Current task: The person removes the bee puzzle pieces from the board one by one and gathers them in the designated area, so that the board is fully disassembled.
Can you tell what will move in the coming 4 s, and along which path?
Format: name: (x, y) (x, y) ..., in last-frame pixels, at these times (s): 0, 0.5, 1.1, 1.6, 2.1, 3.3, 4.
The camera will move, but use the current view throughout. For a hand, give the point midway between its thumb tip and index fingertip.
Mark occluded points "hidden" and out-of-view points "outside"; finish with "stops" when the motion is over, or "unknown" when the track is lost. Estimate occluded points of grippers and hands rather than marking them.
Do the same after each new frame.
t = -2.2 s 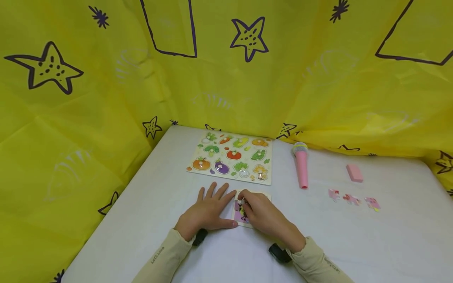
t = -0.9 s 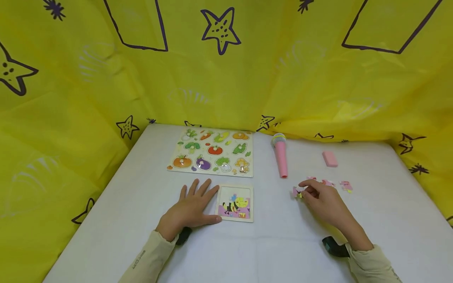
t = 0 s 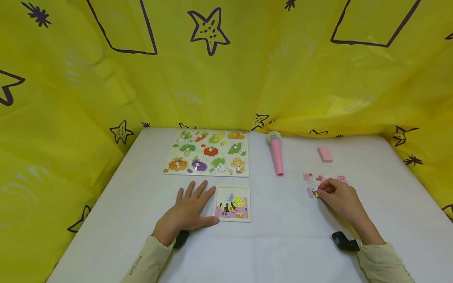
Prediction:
right hand: (322, 193) (322, 193) (322, 193) (296, 187) (259, 193) (233, 203) (233, 205)

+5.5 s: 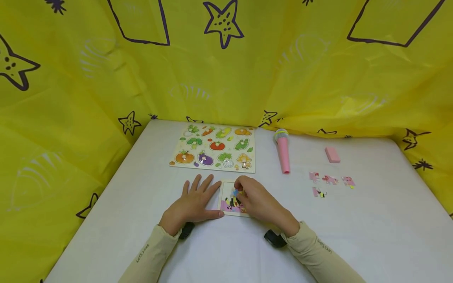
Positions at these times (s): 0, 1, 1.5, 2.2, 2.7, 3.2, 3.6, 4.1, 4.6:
jigsaw piece with blue wing and stripes: (236, 197) (260, 191) (295, 189) (324, 186) (333, 189) (336, 193) (337, 195) (336, 196) hidden
right hand: (239, 193) (265, 187) (301, 183) (331, 180) (340, 184) (343, 186) (344, 190) (343, 193) (307, 188)

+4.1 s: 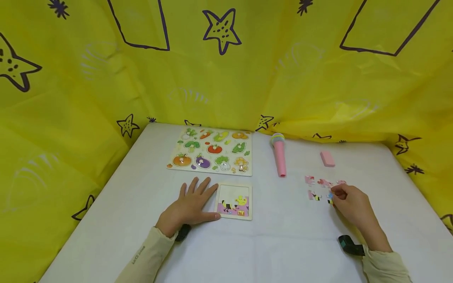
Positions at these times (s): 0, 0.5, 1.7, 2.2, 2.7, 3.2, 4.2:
right hand: (337, 195) (302, 191) (241, 204) (242, 205) (243, 202) stops

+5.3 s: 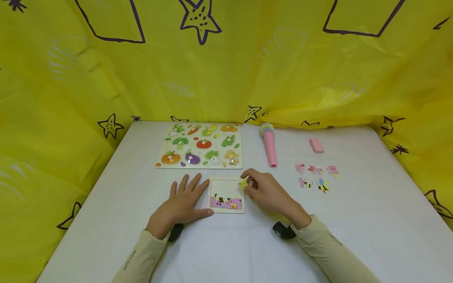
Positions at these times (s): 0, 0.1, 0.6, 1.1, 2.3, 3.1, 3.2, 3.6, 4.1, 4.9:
jigsaw piece with yellow bee face: (245, 184) (252, 183) (290, 179) (326, 174) (350, 181) (337, 186) stops
right hand: (247, 185) (253, 184) (294, 176) (332, 171) (360, 179) (348, 185) (349, 187) (350, 189) (351, 186) (260, 181)

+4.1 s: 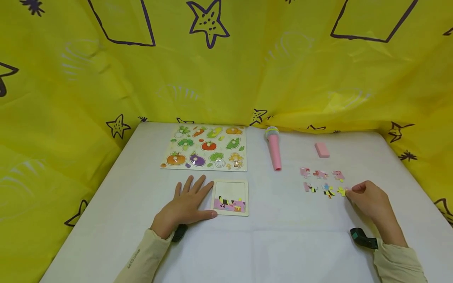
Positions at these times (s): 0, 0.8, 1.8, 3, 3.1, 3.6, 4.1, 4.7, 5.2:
pink corner jigsaw piece with stripes: (219, 204) (219, 204) (218, 204) (218, 205) (218, 204) (241, 198) (279, 199) (308, 197) (314, 201)
right hand: (357, 192) (264, 184) (222, 203) (220, 203) (220, 202) (245, 195) (281, 195) (315, 195) (319, 199)

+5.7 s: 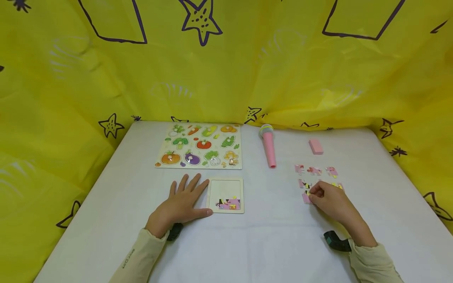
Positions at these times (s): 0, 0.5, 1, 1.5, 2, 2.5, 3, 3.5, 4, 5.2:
pink jigsaw piece with bee legs: (223, 204) (223, 204) (223, 204) (223, 204) (223, 204) (223, 204) (222, 204) (223, 205) (224, 201) (259, 195)
right hand: (314, 197) (308, 194) (262, 192) (237, 197) (232, 201) (230, 207) (230, 206) (230, 206) (231, 201) (268, 194)

